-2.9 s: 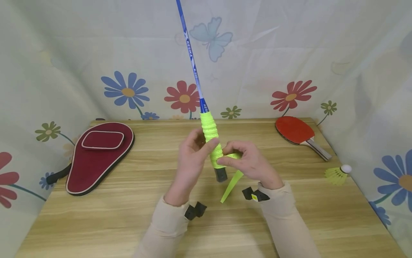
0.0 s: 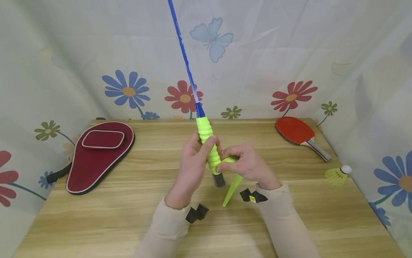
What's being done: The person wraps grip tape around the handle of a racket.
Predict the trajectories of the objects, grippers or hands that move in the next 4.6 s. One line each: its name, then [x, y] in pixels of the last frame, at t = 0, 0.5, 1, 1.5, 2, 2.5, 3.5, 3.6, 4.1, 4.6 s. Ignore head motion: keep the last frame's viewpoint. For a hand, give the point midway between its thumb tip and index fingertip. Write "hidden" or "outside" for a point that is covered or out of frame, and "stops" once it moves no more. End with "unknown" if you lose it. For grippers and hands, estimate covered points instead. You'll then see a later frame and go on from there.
blue badminton racket: [200, 112] [201, 112] [200, 113] [198, 113] [199, 110] [195, 110] [201, 104] [201, 105] [198, 103] [197, 105]
left hand: [211, 130] [210, 129] [209, 130] [205, 133] [204, 130] [201, 127] [205, 130] [209, 132] [202, 133] [202, 134]

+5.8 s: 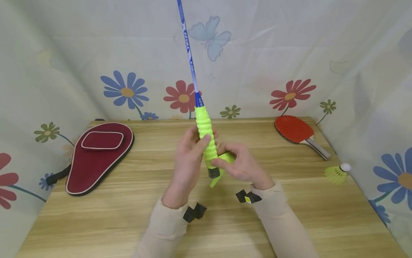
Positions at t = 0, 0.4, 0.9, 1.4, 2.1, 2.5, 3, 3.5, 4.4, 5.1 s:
blue badminton racket: [199, 101] [196, 101] [199, 101] [198, 101] [196, 103] [193, 107] [190, 106] [189, 106] [188, 106] [193, 103]
neon yellow grip tape: [211, 158] [210, 159] [209, 160] [210, 161] [209, 164] [206, 168] [206, 165] [205, 166] [205, 166] [208, 163]
left hand: [205, 130] [205, 133] [205, 135] [204, 134] [203, 132] [202, 132] [196, 132] [194, 134] [193, 129] [200, 131]

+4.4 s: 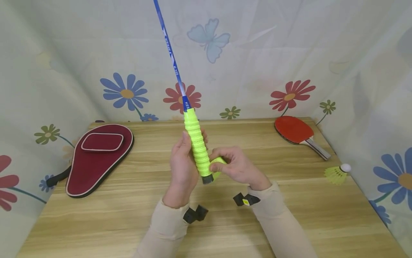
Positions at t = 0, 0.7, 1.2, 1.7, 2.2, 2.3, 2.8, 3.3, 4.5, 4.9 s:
blue badminton racket: [187, 105] [191, 102] [187, 101] [187, 102] [193, 102] [194, 102] [191, 104] [190, 104] [191, 98] [193, 98]

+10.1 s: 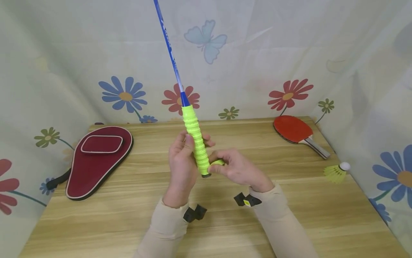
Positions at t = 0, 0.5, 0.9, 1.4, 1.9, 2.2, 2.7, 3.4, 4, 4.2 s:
blue badminton racket: [185, 100] [188, 99] [185, 98] [187, 97] [181, 101] [186, 100] [180, 102] [178, 107] [179, 108] [183, 110]
neon yellow grip tape: [203, 163] [202, 162] [201, 162] [203, 162] [200, 166] [199, 164] [199, 165] [197, 171] [197, 173] [198, 178]
left hand: [192, 130] [201, 133] [198, 134] [197, 132] [192, 133] [194, 130] [189, 129] [185, 136] [187, 140] [189, 143]
right hand: [202, 167] [201, 165] [202, 166] [205, 166] [203, 171] [203, 170] [202, 170] [199, 175] [199, 179] [200, 181]

